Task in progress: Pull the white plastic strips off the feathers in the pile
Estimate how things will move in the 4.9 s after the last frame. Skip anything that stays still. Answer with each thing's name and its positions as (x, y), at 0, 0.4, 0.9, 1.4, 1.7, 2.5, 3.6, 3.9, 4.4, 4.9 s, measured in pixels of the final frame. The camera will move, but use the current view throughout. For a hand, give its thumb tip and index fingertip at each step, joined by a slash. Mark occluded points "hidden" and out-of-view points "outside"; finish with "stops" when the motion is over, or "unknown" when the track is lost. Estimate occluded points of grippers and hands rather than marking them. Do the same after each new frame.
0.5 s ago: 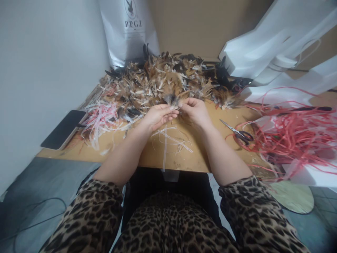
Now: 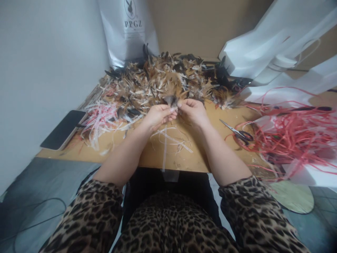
bunch of brown feathers: (172, 94) (166, 92) (162, 90) (158, 88) (164, 91) (169, 93) (174, 93) (174, 93) (175, 93) (169, 89)
left hand: (176, 109)/(176, 112) (168, 105)/(170, 104) (168, 101)/(169, 103) (165, 97)/(165, 101) (169, 101)/(169, 104) (173, 106)/(173, 108) (177, 107)/(177, 114) (177, 110)/(177, 115) (179, 110)/(179, 114) (171, 103)/(174, 104)
right hand: (177, 103)/(178, 106) (175, 109)/(174, 107) (169, 120)/(168, 120) (173, 117)/(172, 119) (178, 105)/(179, 105) (174, 102)/(175, 104) (176, 103)/(177, 107) (174, 105)/(177, 110) (175, 104)/(180, 111) unknown

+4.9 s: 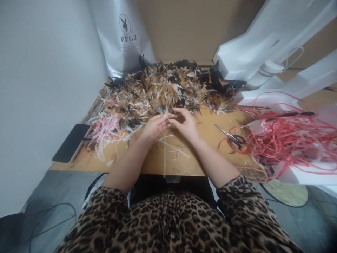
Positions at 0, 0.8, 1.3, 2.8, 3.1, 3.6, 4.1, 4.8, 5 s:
bunch of brown feathers: (165, 103) (167, 106) (166, 107) (170, 109) (170, 108) (166, 104) (166, 105) (170, 108) (170, 108)
left hand: (168, 116)/(171, 115) (171, 118)/(173, 118) (171, 118)/(173, 119) (177, 125)/(177, 126) (174, 120)/(175, 123) (170, 116)/(171, 118) (171, 118)/(172, 119) (174, 122)/(175, 125) (174, 122)/(174, 126)

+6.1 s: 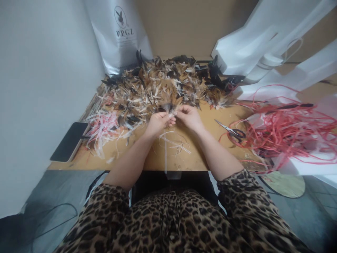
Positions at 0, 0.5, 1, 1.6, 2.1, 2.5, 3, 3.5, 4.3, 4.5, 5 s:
curved dark feather: hidden hidden hidden (181, 118) (179, 129) (178, 132) stops
small tuft of brown and grey feathers: hidden hidden (189, 109) (194, 98) (186, 103) (178, 110) (177, 114) (179, 120) (179, 121) (179, 121) (178, 117)
left hand: (174, 114)/(174, 118) (170, 111)/(170, 114) (169, 111)/(170, 114) (169, 111)/(169, 112) (169, 111)/(169, 112) (170, 111)/(170, 113) (171, 113)/(171, 113) (170, 114)/(172, 114) (174, 114)/(174, 116) (175, 115)/(174, 117) (171, 112)/(171, 114)
right hand: (172, 112)/(177, 114) (190, 110)/(190, 112) (189, 113)/(190, 115) (192, 103)/(196, 105) (186, 106)/(189, 106) (179, 112)/(181, 109) (173, 114)/(176, 113) (174, 114)/(177, 114) (173, 112)/(178, 112) (173, 112)/(178, 112) (176, 111)/(180, 112)

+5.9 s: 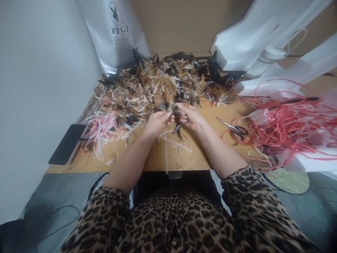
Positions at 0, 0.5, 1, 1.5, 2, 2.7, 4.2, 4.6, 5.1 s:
left hand: (172, 113)/(172, 115) (173, 113)/(173, 114) (174, 113)/(173, 116) (174, 114)/(174, 116) (175, 114)/(174, 117) (174, 115)/(173, 118) (174, 115)/(173, 119) (175, 117)/(175, 121) (173, 120)/(173, 125)
right hand: (176, 105)/(177, 106) (176, 107)/(178, 103) (173, 113)/(174, 114) (174, 106)/(179, 108) (175, 108)/(178, 108) (172, 112)/(177, 114) (172, 111)/(176, 113) (171, 113)/(176, 115) (167, 117)/(177, 119)

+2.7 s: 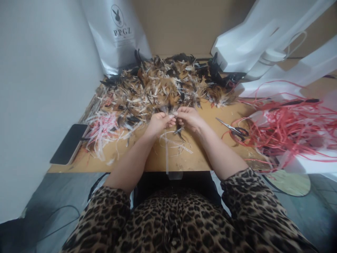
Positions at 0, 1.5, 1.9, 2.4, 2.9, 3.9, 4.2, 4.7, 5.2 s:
left hand: (174, 115)/(174, 119) (175, 115)/(174, 119) (176, 118)/(175, 122) (173, 121)/(173, 126) (175, 121)/(176, 123) (176, 118)/(175, 121) (176, 118)/(175, 121) (170, 113)/(172, 113) (170, 111)/(171, 112)
right hand: (173, 113)/(178, 115) (173, 112)/(177, 114) (172, 114)/(177, 116) (168, 118)/(178, 119) (172, 116)/(181, 119) (172, 114)/(184, 116) (170, 113)/(184, 117) (172, 115)/(173, 112) (179, 110)/(180, 107)

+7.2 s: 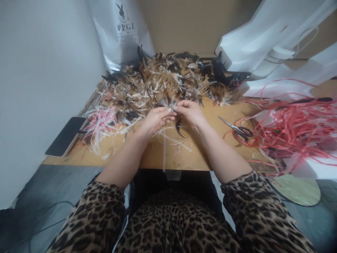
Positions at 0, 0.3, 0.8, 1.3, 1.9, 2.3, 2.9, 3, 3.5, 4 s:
bunch of brown feathers: (168, 96) (168, 96) (168, 96) (168, 96) (167, 94) (160, 91) (162, 87) (160, 85) (165, 96) (162, 95)
white plastic strip: (176, 141) (176, 141) (176, 141) (176, 141) (176, 141) (173, 141) (176, 128) (175, 123) (175, 121) (177, 104)
left hand: (173, 109)/(173, 111) (173, 110)/(173, 113) (175, 111)/(174, 114) (175, 111)/(175, 115) (172, 105)/(169, 112) (165, 100)/(164, 105) (164, 101)/(165, 107) (164, 99)/(165, 104) (168, 109)/(168, 110) (165, 109)/(164, 110)
right hand: (172, 106)/(177, 108) (171, 107)/(176, 108) (171, 106)/(177, 109) (171, 106)/(176, 109) (169, 108)/(173, 108) (169, 141)/(170, 140) (171, 124)/(174, 122) (174, 116)/(176, 115) (178, 108)/(180, 109) (189, 100)/(193, 102)

